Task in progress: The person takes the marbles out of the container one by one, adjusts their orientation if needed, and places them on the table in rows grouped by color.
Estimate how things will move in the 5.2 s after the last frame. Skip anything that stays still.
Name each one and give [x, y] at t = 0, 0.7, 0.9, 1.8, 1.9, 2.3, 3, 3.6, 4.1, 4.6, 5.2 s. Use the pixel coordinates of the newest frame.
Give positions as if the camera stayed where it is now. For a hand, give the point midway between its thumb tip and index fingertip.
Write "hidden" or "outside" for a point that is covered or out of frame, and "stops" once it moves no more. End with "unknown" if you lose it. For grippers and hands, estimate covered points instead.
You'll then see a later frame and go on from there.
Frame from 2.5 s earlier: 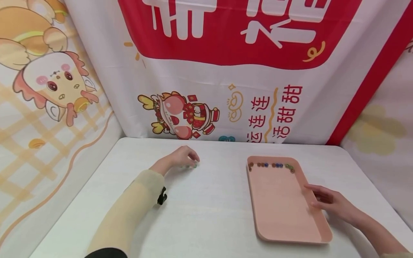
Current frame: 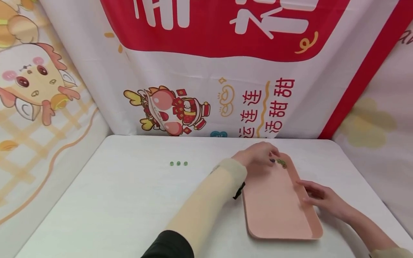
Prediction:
green glass marble: [279, 161] [279, 161] [279, 161] [274, 163] [272, 163] [268, 159] [253, 165] [235, 168] [214, 159] [196, 156] [193, 160]
left hand: [273, 161] [275, 165] [277, 166] [272, 166] [272, 166] [270, 163] [252, 167] [233, 170] [213, 161] [195, 156] [191, 160]

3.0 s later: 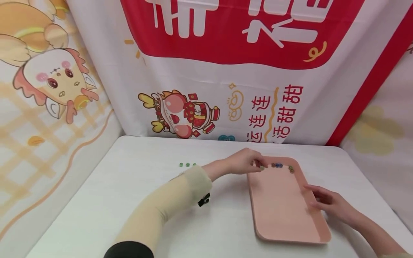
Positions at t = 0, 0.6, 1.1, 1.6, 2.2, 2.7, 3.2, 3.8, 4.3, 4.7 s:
green glass marble: [262, 168] [244, 170] [223, 161] [206, 157] [202, 162] stops
left hand: [261, 169] [242, 171] [222, 162] [205, 157] [201, 161] [200, 165] [200, 165] [215, 158] [245, 170] [260, 169]

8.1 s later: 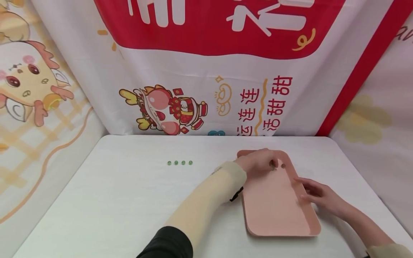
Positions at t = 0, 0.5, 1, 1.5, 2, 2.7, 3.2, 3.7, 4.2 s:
green glass marble: [275, 166] [273, 168] [269, 173] [255, 173] [233, 165] [200, 157] [198, 160] [198, 163] [197, 164]
left hand: [271, 168] [272, 168] [268, 174] [253, 173] [231, 166] [199, 157] [196, 160] stops

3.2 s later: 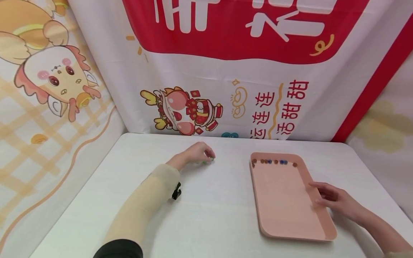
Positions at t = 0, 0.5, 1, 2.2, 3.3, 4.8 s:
left hand: [210, 159] [210, 162] [210, 162] [232, 156] [257, 163] [255, 165]

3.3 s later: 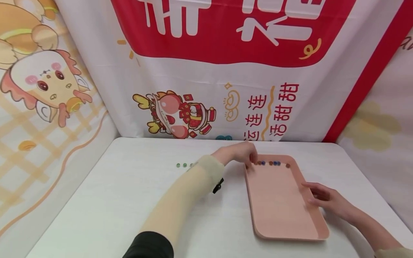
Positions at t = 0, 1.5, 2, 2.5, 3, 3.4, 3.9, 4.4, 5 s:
brown glass marble: hidden [249, 168] [249, 168] [250, 163] [239, 164] [224, 169] [201, 176] [179, 174] [174, 171]
left hand: [250, 165] [248, 167] [249, 168] [248, 164] [236, 164] [222, 170] [199, 176] [178, 173] [172, 170]

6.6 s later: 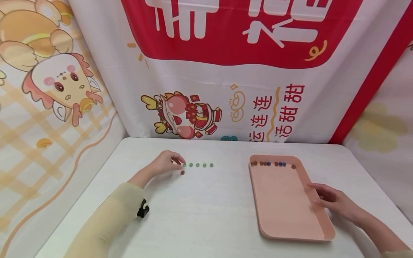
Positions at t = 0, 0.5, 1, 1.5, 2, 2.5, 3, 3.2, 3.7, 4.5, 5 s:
left hand: [181, 165] [209, 160] [237, 157] [255, 162] [260, 160] [256, 165] [255, 166] [255, 166] [255, 167] [255, 169] [255, 164]

